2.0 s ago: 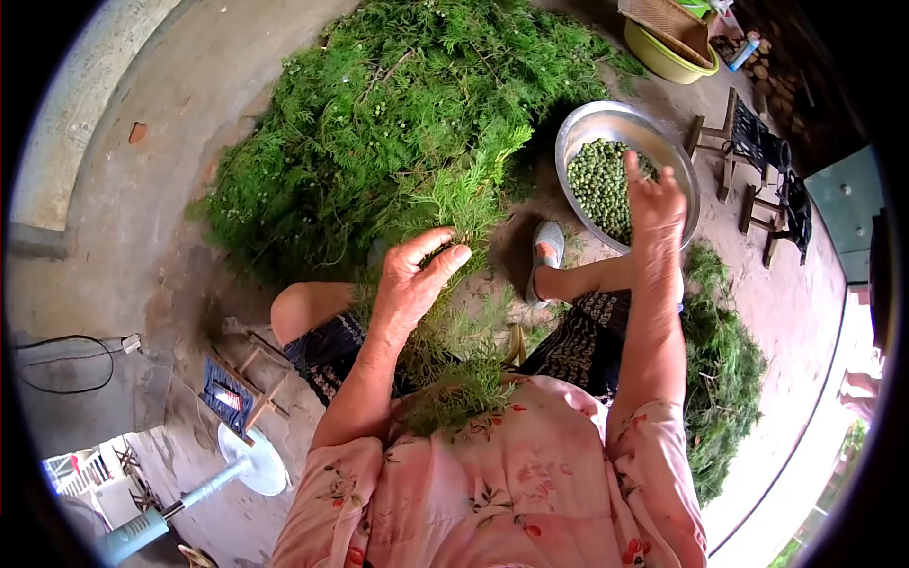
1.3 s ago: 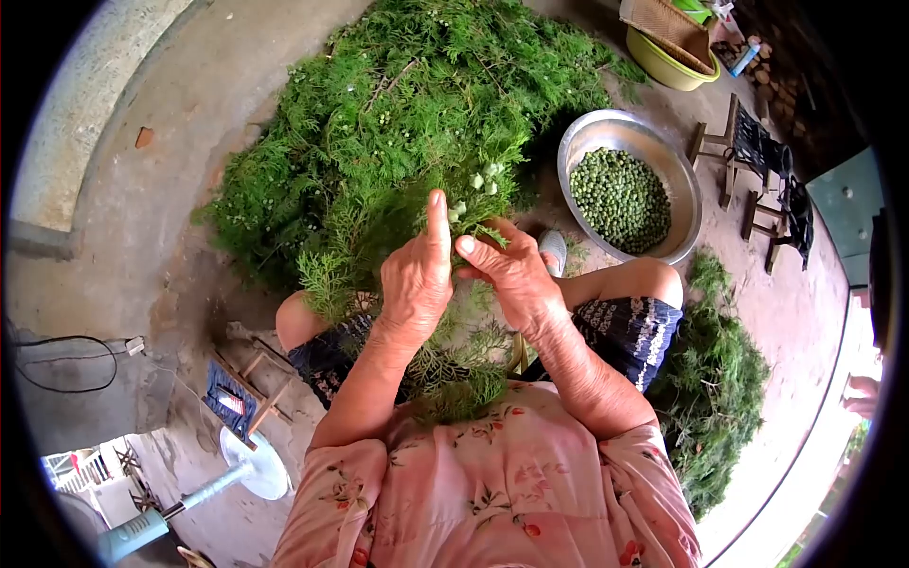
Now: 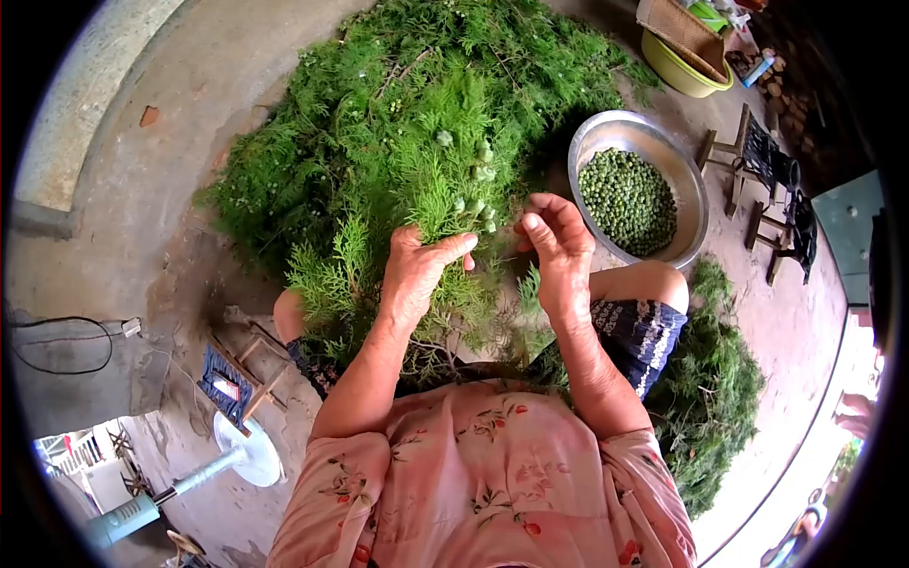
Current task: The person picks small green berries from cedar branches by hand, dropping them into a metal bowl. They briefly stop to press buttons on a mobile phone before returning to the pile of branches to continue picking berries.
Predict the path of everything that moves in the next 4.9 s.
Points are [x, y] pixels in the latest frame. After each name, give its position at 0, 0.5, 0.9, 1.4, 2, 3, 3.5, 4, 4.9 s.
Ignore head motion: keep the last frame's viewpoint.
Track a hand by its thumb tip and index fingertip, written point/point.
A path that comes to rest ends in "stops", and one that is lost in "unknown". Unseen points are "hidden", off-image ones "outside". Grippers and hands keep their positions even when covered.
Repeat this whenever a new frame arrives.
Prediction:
large leafy cedar branch: [433, 227] [438, 242] [444, 238] [441, 233] [453, 240] [471, 233] [471, 236] [511, 226] [521, 222]
handful of green cedar berries: hidden hidden hidden [546, 217] [512, 221] hidden hidden hidden hidden
left hand: [475, 241]/[474, 228] [489, 259]/[482, 235] [486, 244]/[488, 230] [476, 241]/[476, 230] [507, 240]/[504, 230] [522, 251]/[519, 236] [508, 256]/[508, 237] [547, 254]/[542, 224] [540, 251]/[537, 235]
right hand: [524, 219]/[531, 201] [499, 219]/[500, 208] [504, 212]/[504, 201] [565, 205]/[561, 197] [512, 226]/[511, 206] [544, 206]/[527, 219] [524, 229]/[531, 211] [547, 235]/[558, 217] [551, 245]/[571, 231]

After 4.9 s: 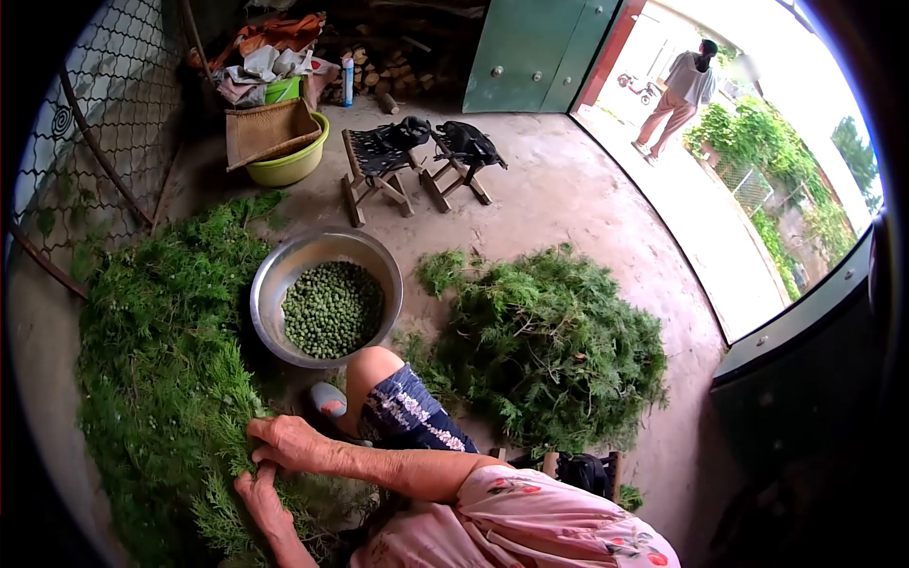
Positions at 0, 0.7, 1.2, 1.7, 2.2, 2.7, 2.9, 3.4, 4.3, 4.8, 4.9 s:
large leafy cedar branch: [239, 461] [229, 480] [228, 486] [234, 489] [234, 479] [230, 476] [233, 484] [235, 484] [232, 494] stops
handful of green cedar berries: hidden [258, 427] [277, 428] hidden hidden hidden hidden hidden hidden hidden hidden
left hand: [268, 460]/[260, 451] [244, 476]/[243, 471] [242, 484]/[233, 484] [244, 485]/[236, 484] [255, 472]/[252, 468] [238, 467]/[228, 457] [236, 471]/[232, 465] [243, 476]/[244, 478] [235, 486]/[234, 481] stops
right hand: [262, 457]/[261, 436] [260, 415]/[255, 424] [266, 401]/[254, 413] [354, 278]/[343, 292] [226, 446]/[237, 406] [227, 441]/[226, 429] [228, 445]/[226, 436] [241, 426]/[239, 424] [227, 437]/[220, 430] [220, 436]/[226, 440] [232, 411]/[234, 422]

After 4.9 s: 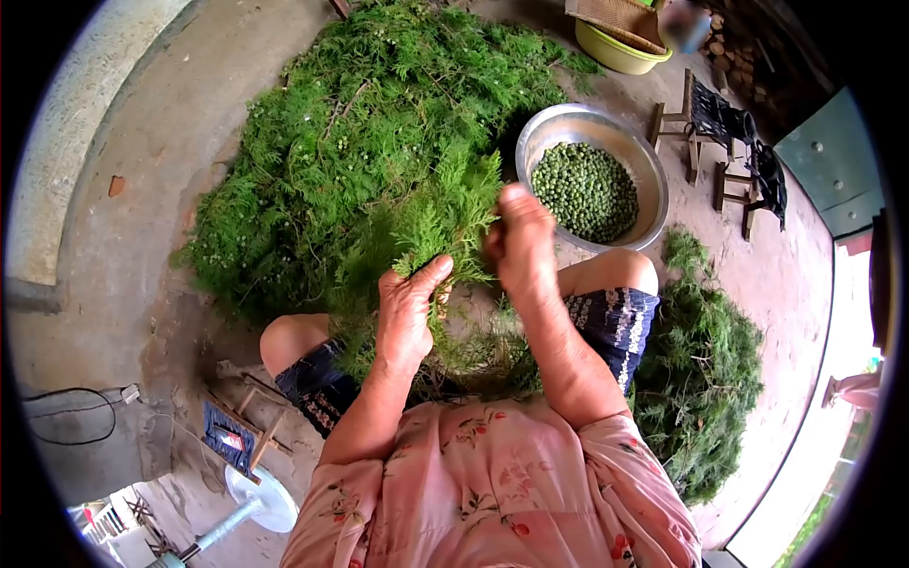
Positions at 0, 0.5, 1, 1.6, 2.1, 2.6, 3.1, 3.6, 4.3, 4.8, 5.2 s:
large leafy cedar branch: [429, 260] [423, 252] [427, 258] [437, 255] [453, 250] [447, 252] [446, 262] [431, 255] [413, 233] [407, 211] [385, 219]
handful of green cedar berries: hidden hidden [528, 222] hidden hidden hidden hidden [578, 212] hidden hidden hidden
left hand: [445, 259]/[441, 255] [425, 250]/[426, 257] [445, 259]/[435, 250] [453, 269]/[436, 269] [462, 255]/[441, 250] [476, 257]/[448, 240] [475, 267]/[446, 254] [431, 252]/[420, 250] [386, 216]/[389, 222] [321, 175]/[334, 188] [309, 186]/[321, 183]
right hand: [509, 188]/[499, 199] [489, 227]/[479, 221] [534, 198]/[531, 201] [472, 226]/[493, 216] [512, 207]/[513, 207] [512, 207]/[514, 203] [551, 195]/[553, 196] [607, 196]/[579, 190] [679, 166]/[666, 163] [485, 300]/[502, 261] [437, 294]/[459, 275]

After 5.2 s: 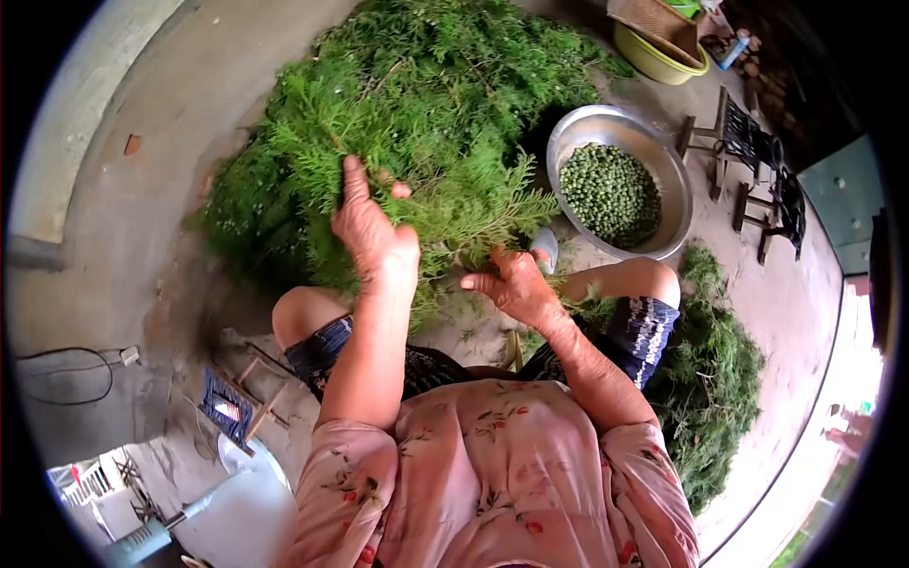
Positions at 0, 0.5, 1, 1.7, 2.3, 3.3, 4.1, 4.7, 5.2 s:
large leafy cedar branch: [419, 199] [430, 195] [382, 215] [424, 209] [796, 299] [741, 436] [741, 436] hidden hidden
left hand: [346, 156]/[357, 155] [320, 185]/[308, 166] [338, 179]/[324, 171] [316, 210]/[311, 193] [324, 218]/[324, 211] [352, 207]/[352, 193] [476, 271]/[475, 250] [387, 335]/[398, 319] [346, 415]/[357, 399]
right hand: [465, 282]/[489, 265] [487, 232]/[494, 246] [475, 270]/[489, 269] [512, 216]/[536, 240] [786, 326]/[780, 332] [656, 264]/[648, 269] [612, 240]/[604, 239] [491, 241]/[506, 210] [441, 241]/[448, 236]

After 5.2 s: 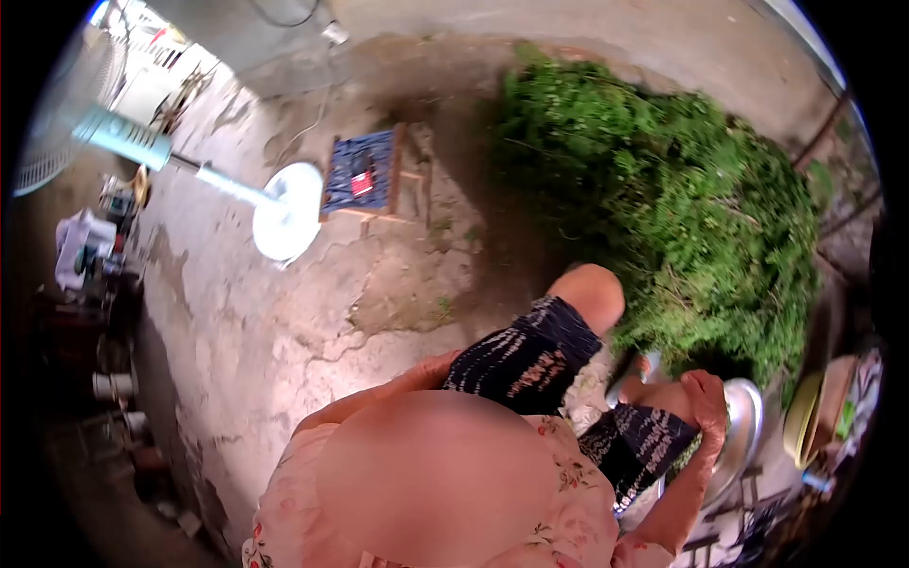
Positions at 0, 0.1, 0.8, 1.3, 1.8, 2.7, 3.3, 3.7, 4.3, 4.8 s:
left hand: [490, 356]/[504, 354] [484, 345]/[499, 342] [391, 206]/[385, 204] [394, 204]/[380, 197] [395, 210]/[378, 198] [399, 210]/[383, 200] [435, 234]/[433, 230] [510, 379]/[513, 375] [511, 311]/[513, 303] [572, 325]/[582, 307]
right hand: [687, 381]/[687, 380] [683, 372]/[683, 374] [707, 370]/[707, 366] [704, 367]/[704, 362] [706, 362]/[706, 359] [703, 367]/[705, 364] [707, 370]/[707, 365] [711, 375]/[711, 370] [712, 392]/[715, 388] [716, 408]/[722, 402]

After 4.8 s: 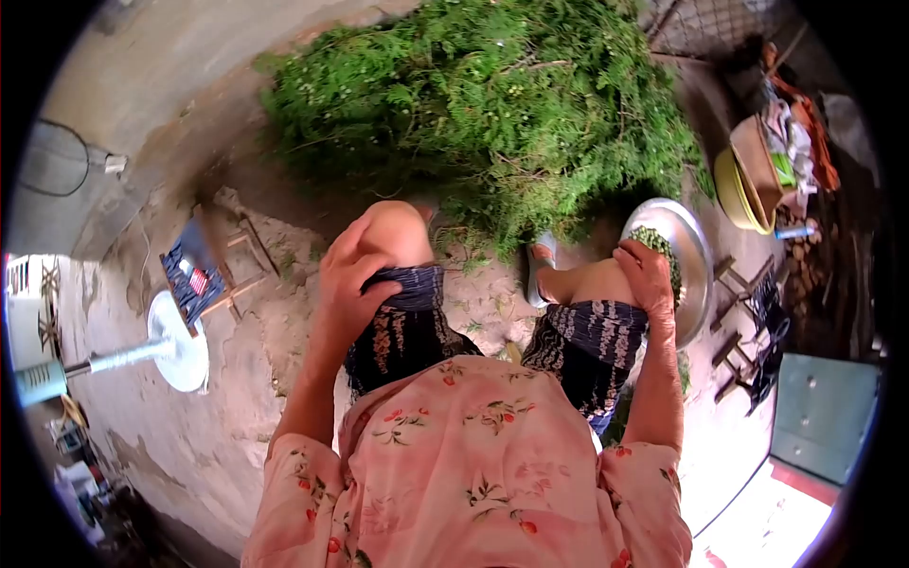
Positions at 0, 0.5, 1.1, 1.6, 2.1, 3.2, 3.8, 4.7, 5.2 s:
slender cedar branch with berries: [518, 177] [518, 177] [518, 177] [518, 177] [571, 133] [594, 135] [591, 121] stops
left hand: [393, 286]/[389, 265] [396, 291]/[393, 283] [524, 143]/[519, 137] [547, 130]/[543, 124] [550, 119]/[547, 111] [575, 124]/[576, 120] [577, 122]/[579, 127] [589, 135]/[585, 141] [570, 110]/[570, 113]
right hand: [620, 253]/[624, 242] [629, 266]/[632, 250] [588, 220]/[586, 216] [531, 233]/[545, 223] [604, 144]/[610, 137] [597, 128]/[594, 130] [598, 129]/[598, 128] [597, 131]/[595, 138] [592, 125]/[591, 130]

